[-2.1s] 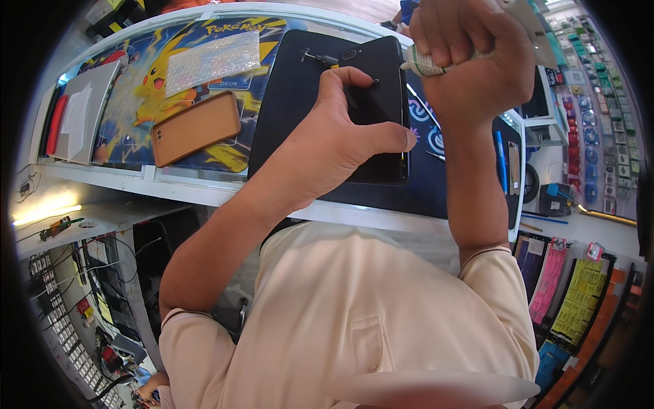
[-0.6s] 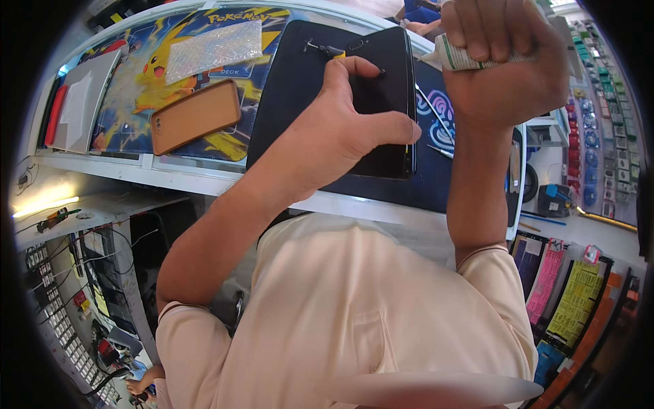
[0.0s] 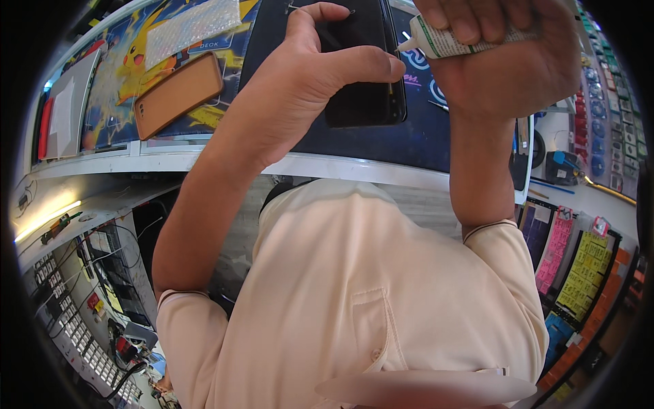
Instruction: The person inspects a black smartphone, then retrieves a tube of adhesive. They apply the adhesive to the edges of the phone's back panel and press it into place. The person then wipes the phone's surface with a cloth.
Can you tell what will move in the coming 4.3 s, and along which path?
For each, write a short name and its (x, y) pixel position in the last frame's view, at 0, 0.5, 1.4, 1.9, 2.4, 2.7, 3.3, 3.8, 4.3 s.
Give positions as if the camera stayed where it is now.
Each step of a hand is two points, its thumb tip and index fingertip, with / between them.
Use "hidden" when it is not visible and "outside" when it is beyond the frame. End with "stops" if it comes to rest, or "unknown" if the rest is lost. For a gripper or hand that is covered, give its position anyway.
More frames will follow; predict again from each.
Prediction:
black smartphone: (363, 51) (356, 53) (359, 52) (363, 53) (365, 57) (361, 52) (338, 27) (294, 78) (305, 95)
white adhesive tube: (480, 31) (470, 15) (481, 35) (491, 64) (494, 61) (494, 88) (466, 68) (424, 100) (491, 120)
left hand: (410, 40)/(364, 13) (390, 75)/(335, 20) (374, 48)/(342, 20) (381, 41)/(341, 13) (363, 32)/(342, 12) (347, 18)/(335, 5) (328, 25)/(316, 1) (290, 80)/(278, 53) (299, 104)/(276, 81)

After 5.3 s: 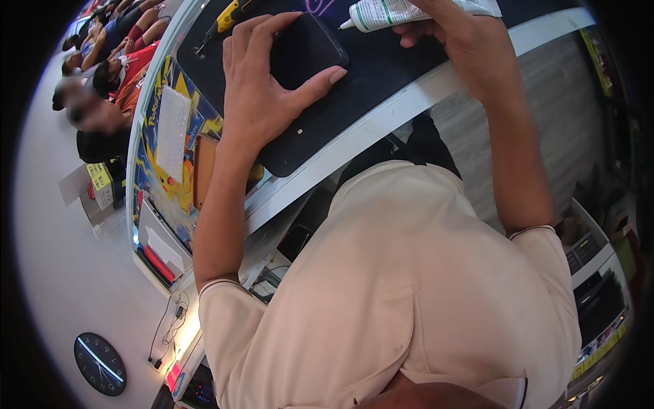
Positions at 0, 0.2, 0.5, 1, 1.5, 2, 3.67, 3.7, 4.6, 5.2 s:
black smartphone: (301, 53) (302, 53) (304, 55) (300, 83) (302, 68) (300, 68) (300, 72) (300, 71) (296, 63) (299, 67)
white adhesive tube: (414, 9) (425, 21) (396, 47) (380, 48) (383, 50) (400, 45) (387, 33) (387, 31) (399, 14) (383, 23)
left hand: (335, 78)/(296, 21) (334, 77)/(294, 20) (332, 67)/(302, 12) (340, 26)/outside (317, 17)/outside (306, 6)/outside (302, 9)/outside (302, 9)/outside (303, 15)/(311, 1) (303, 9)/outside
right hand: outside outside outside outside outside/(376, 31) (378, 43)/(374, 39) (366, 31)/(367, 35) (366, 29)/(370, 32) (388, 16)/(377, 6) (356, 38)/(363, 32)

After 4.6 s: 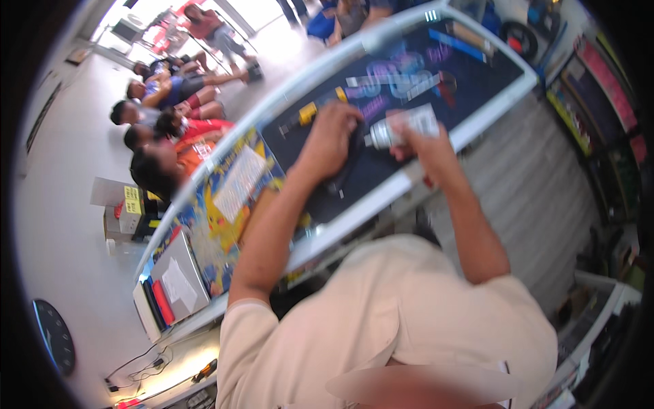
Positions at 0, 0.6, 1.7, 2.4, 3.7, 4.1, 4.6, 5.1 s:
white adhesive tube: (402, 127) (394, 132) (418, 115) (404, 118) (398, 117) (397, 112) (386, 102) (356, 94)
right hand: (396, 127)/(391, 123) (379, 141)/(382, 139) (428, 89)/(406, 100) (392, 108)/(391, 114) (389, 105)/(389, 109) (389, 99)/(390, 103) (376, 92)/(378, 99) (346, 87)/(350, 91)

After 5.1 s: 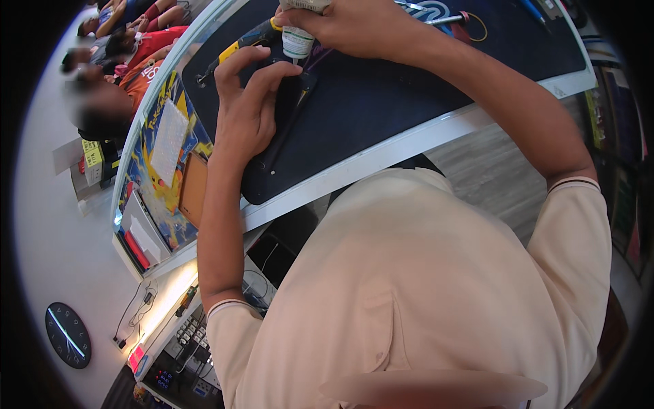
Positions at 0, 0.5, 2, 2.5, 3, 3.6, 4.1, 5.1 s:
white adhesive tube: (300, 22) outside (267, 42) (276, 43) (290, 42) (306, 49) (296, 48) (275, 35)
left hand: (270, 81)/(295, 71) (263, 99)/(296, 80) (271, 100)/(302, 78) (268, 99)/(301, 79) (260, 87)/(300, 76) (261, 85)/(298, 77) (263, 83)/(298, 74) (271, 94)/(301, 76)
right hand: (280, 15)/(293, 15) outside outside/(217, 11) (226, 5)/(222, 9) outside/(256, 17) outside/(287, 11) outside/(278, 11) outside/(257, 3)

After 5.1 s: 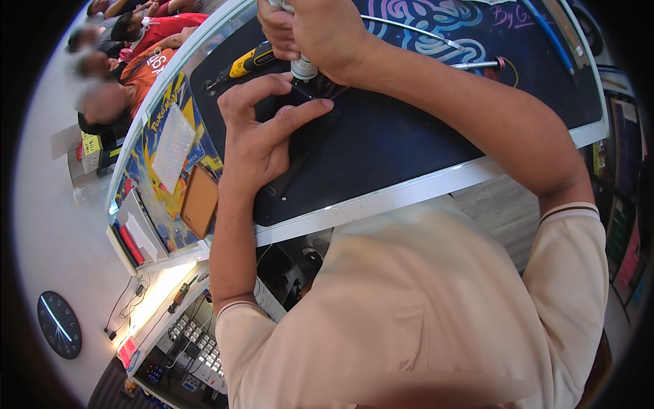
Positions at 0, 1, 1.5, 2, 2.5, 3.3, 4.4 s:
white adhesive tube: (300, 56) (331, 29) (389, 51) (378, 75) (353, 86) (345, 90) (379, 100)
left hand: (288, 117)/(324, 104) (291, 117)/(322, 105) (291, 107)/(299, 83) (289, 101)/(304, 83) (287, 99)/(298, 88) (289, 94)/(292, 90) (289, 92)/(301, 81)
right hand: outside/(285, 17) outside/(347, 15) outside/(419, 39) outside/(408, 40) outside/(372, 38) outside/(353, 39) (428, 15)/(422, 71)

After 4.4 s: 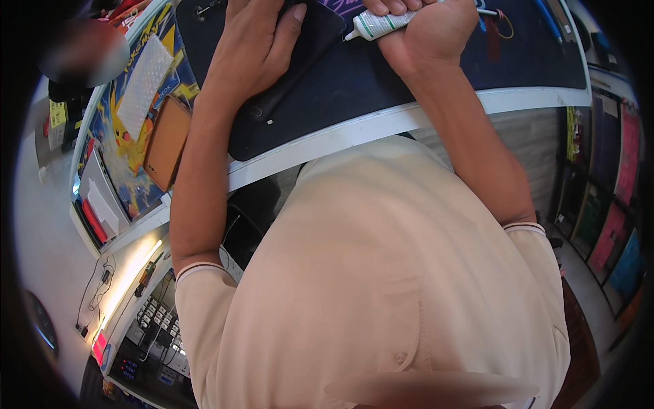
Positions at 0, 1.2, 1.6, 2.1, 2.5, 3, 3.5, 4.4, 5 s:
white adhesive tube: (388, 20) (389, 19) (392, 17) (400, 7) outside outside hidden (583, 56) outside
left hand: (295, 2)/outside outside outside outside (295, 9)/outside (294, 11)/outside (298, 14)/outside (301, 28)/(315, 16) (280, 35)/(312, 18)
right hand: outside outside/(429, 10) outside/(429, 9) outside unknown

